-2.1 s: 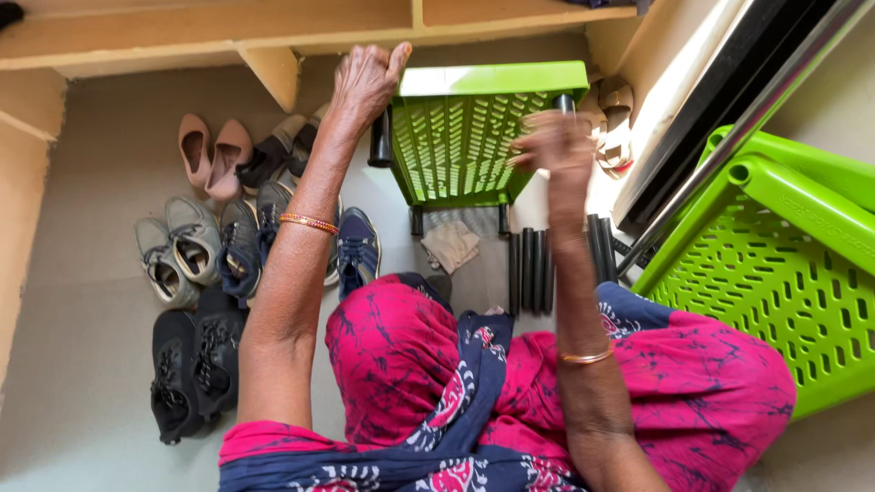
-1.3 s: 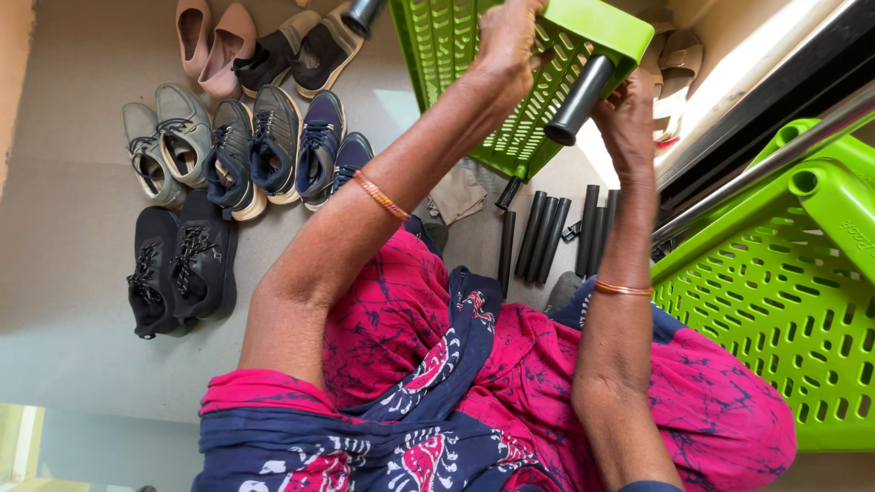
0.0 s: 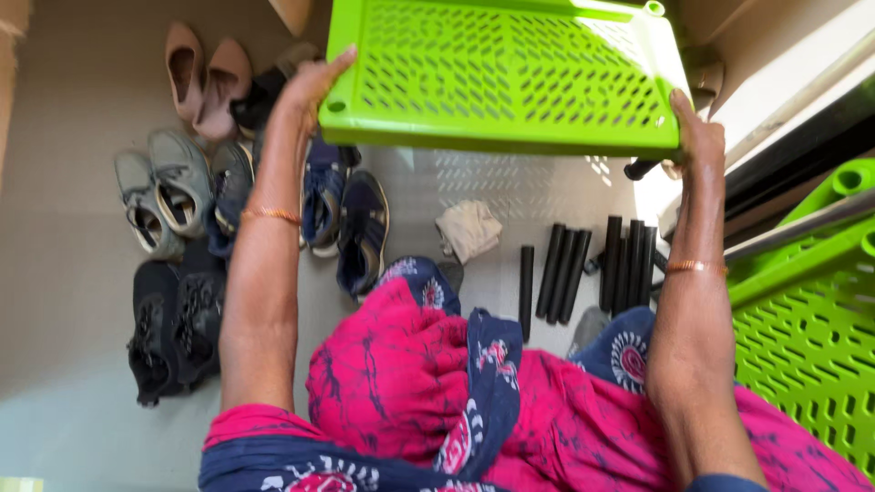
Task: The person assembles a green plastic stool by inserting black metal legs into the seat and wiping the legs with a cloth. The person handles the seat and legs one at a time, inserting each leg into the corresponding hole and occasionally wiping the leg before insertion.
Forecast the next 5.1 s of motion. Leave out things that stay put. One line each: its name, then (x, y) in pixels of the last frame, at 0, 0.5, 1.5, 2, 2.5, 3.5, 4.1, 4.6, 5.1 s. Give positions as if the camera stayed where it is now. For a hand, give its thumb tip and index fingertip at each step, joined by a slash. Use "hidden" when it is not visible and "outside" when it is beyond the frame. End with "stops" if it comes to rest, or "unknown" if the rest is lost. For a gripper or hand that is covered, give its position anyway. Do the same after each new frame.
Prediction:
green plastic shelf with short black feet: (503, 68) (508, 93) (522, 120) (524, 114) (519, 148) stops
green perforated plastic shelf: (813, 362) (813, 362) (813, 362) (813, 362) (813, 362) (832, 302) (844, 322) outside (782, 97)
left hand: (353, 59)/(356, 76) (385, 101)/(384, 117) (386, 135)/(380, 129) (390, 158)/(382, 156) (473, 193)/(467, 193) outside/(839, 403) (848, 322)/(787, 293) (687, 228)/(608, 225) (519, 181)/(554, 179)
right hand: (675, 103)/(669, 133) (638, 142)/(634, 173) (643, 165)/(656, 160) (641, 175)/(664, 168) (563, 294)/(562, 287) outside outside outside outside

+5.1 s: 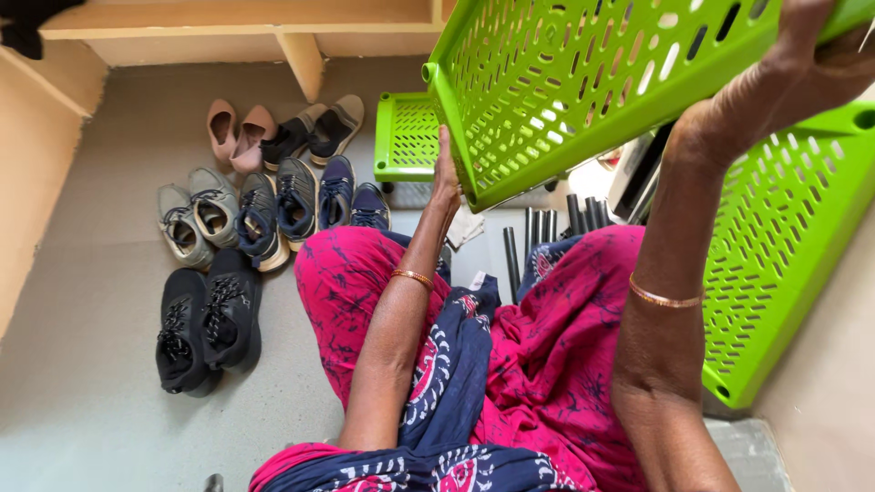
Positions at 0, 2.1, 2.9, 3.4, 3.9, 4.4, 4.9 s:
green perforated plastic shelf: (602, 82) (784, 309) (780, 319) (729, 289) (687, 275) (638, 258) (638, 258)
black tube leg: (511, 262) (511, 262) (511, 262) (511, 262) (511, 262) (493, 249) (441, 206)
left hand: (447, 133)/(475, 143) (718, 215)/(726, 206) (705, 254)/(696, 233) (700, 271)/(687, 239) (582, 229)/(586, 207) (469, 185)/(459, 177) (452, 194)/(441, 207)
right hand: outside/(824, 8) outside (817, 313)/(866, 307) unknown

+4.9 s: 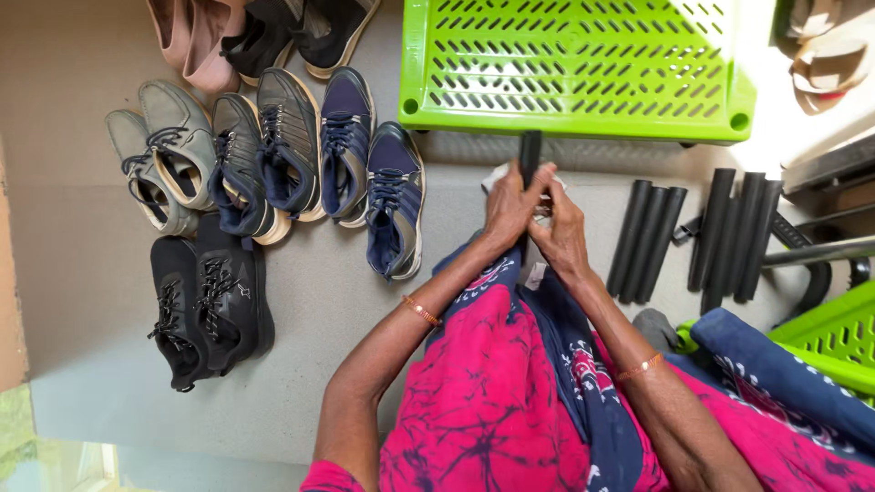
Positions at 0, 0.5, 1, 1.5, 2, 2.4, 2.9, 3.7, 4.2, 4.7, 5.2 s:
black tube leg: (528, 184) (477, 108) (515, 139) (489, 105) (464, 180) (481, 151) (482, 71) (514, 69) (433, 60) (436, 38) (523, 45)
off-white wiping cloth: (526, 189) (521, 178) (545, 43) (524, 118) (622, 191) (602, 179) (517, 174) (536, 68) (594, 103) (511, 153) (530, 72)
left hand: (549, 173)/(526, 176) (491, 44)/(481, 55) (531, 92)/(527, 75) (473, 50)/(491, 70) (435, 136)/(443, 140) (457, 102)/(470, 114) (473, 19)/(501, 37) (526, 94)/(499, 70) (391, 21)/(436, 40) (390, 10)/(445, 29) (522, 81)/(508, 73)
right hand: (524, 211)/(538, 185) (516, 181)/(521, 156) (552, 34)/outside (538, 125)/(556, 86) (652, 181)/(638, 163) (602, 186)/(609, 150) (507, 170)/(523, 137) (532, 70)/(548, 36) (633, 61)/(606, 51) (523, 110)/(503, 123) (512, 74)/(540, 33)

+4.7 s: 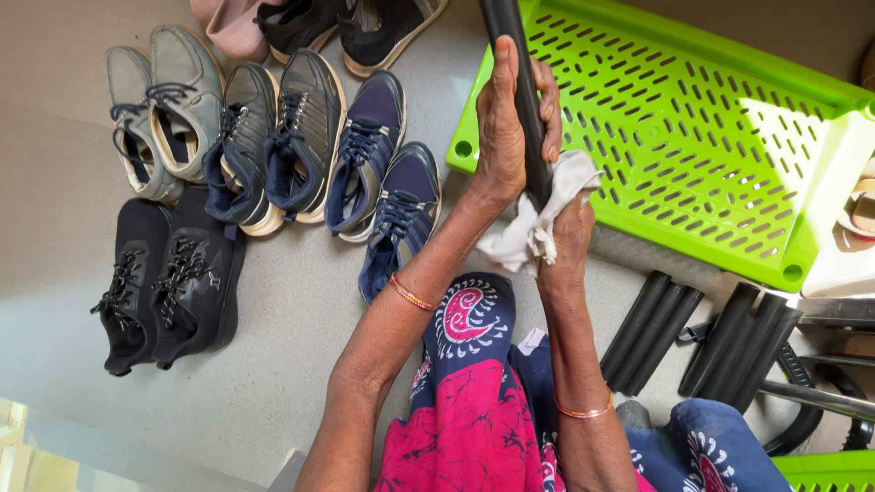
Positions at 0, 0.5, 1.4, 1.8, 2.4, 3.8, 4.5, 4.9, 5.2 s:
black tube leg: (522, 96) (600, 129) (573, 190) (589, 173) (612, 139) (615, 131) outside outside outside
off-white wiping cloth: (541, 216) (593, 155) (637, 139) (646, 124) (590, 177) (545, 265) stops
left hand: (492, 57)/(534, 90) (591, 166)/(575, 150) (571, 156)/(593, 177) (569, 182)/(557, 195) (567, 145)/(550, 138) (634, 140)/(611, 112) (532, 134)/(494, 119) (531, 139)/(493, 124) (536, 130)/(495, 110)
right hand: (573, 185)/(546, 186) (582, 156)/(622, 127) (675, 136)/(617, 94) (645, 121)/(655, 86) (562, 181)/(581, 158) (592, 167)/(610, 146) outside outside outside

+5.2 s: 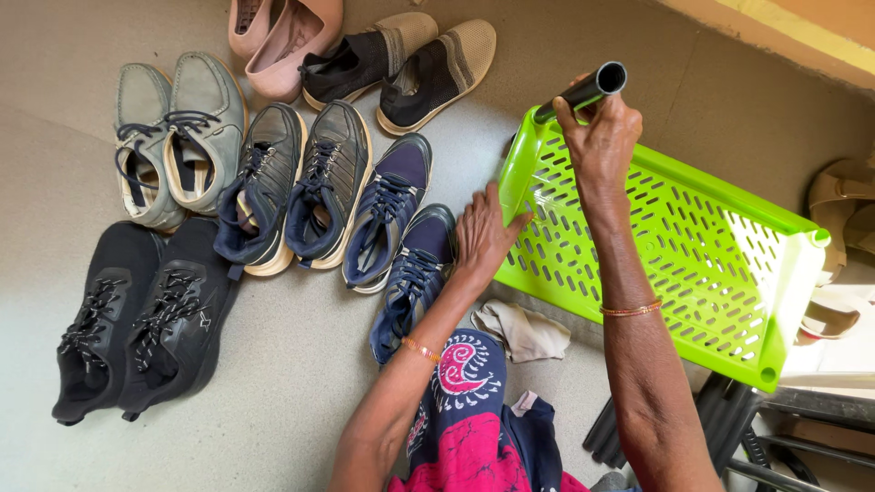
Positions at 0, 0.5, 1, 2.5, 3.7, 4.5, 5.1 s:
left hand: (531, 215)/(496, 190) (535, 190)/(505, 151) (532, 191)/(502, 153) (532, 196)/(504, 156) stops
right hand: (555, 102)/(577, 85) (542, 57)/(560, 84) (590, 39)/(582, 70) (563, 53)/(575, 82) (567, 50)/(576, 79) (555, 65)/(563, 93) (554, 74)/(566, 79)

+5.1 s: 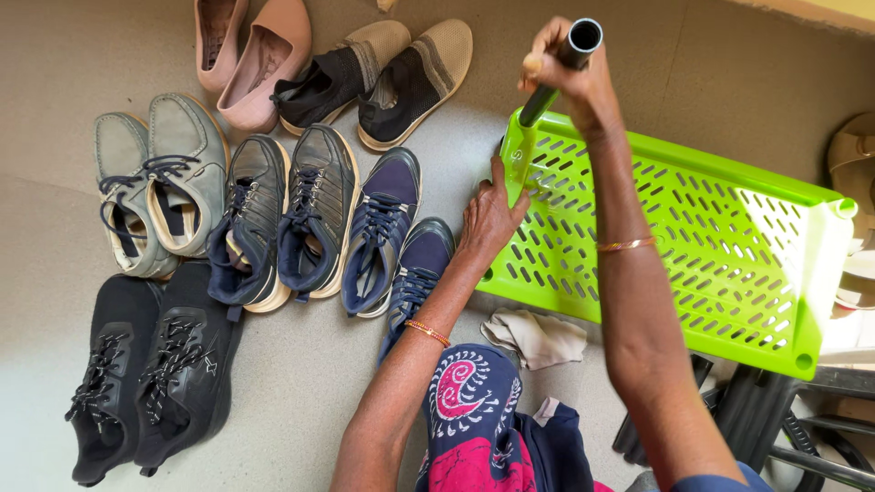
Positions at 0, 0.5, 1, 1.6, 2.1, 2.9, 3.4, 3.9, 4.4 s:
green plastic shelf with short black feet: (663, 241) (664, 241) (672, 239) (671, 229) (687, 244) (743, 416) stops
black tube leg: (558, 74) (571, 68) (567, 67) (573, 49) (549, 100) stops
black tube leg: hidden hidden hidden hidden hidden (666, 433) (666, 433) (665, 437) outside
off-white wiping cloth: (535, 338) (535, 338) (535, 338) (535, 338) (535, 338) (535, 338) (555, 369) (535, 381) (662, 419)
left hand: (526, 194)/(493, 154) (527, 193)/(493, 153) (528, 193)/(495, 171) (524, 190)/(494, 178) (530, 186)/(496, 174) (588, 427)/(589, 402) (618, 366)/(601, 346) (623, 364)/(605, 341) (794, 359)/(786, 307)
right hand: (530, 59)/(544, 63) (567, 18)/(566, 41) (526, 64)/(540, 66) (558, 6)/(565, 39) unknown

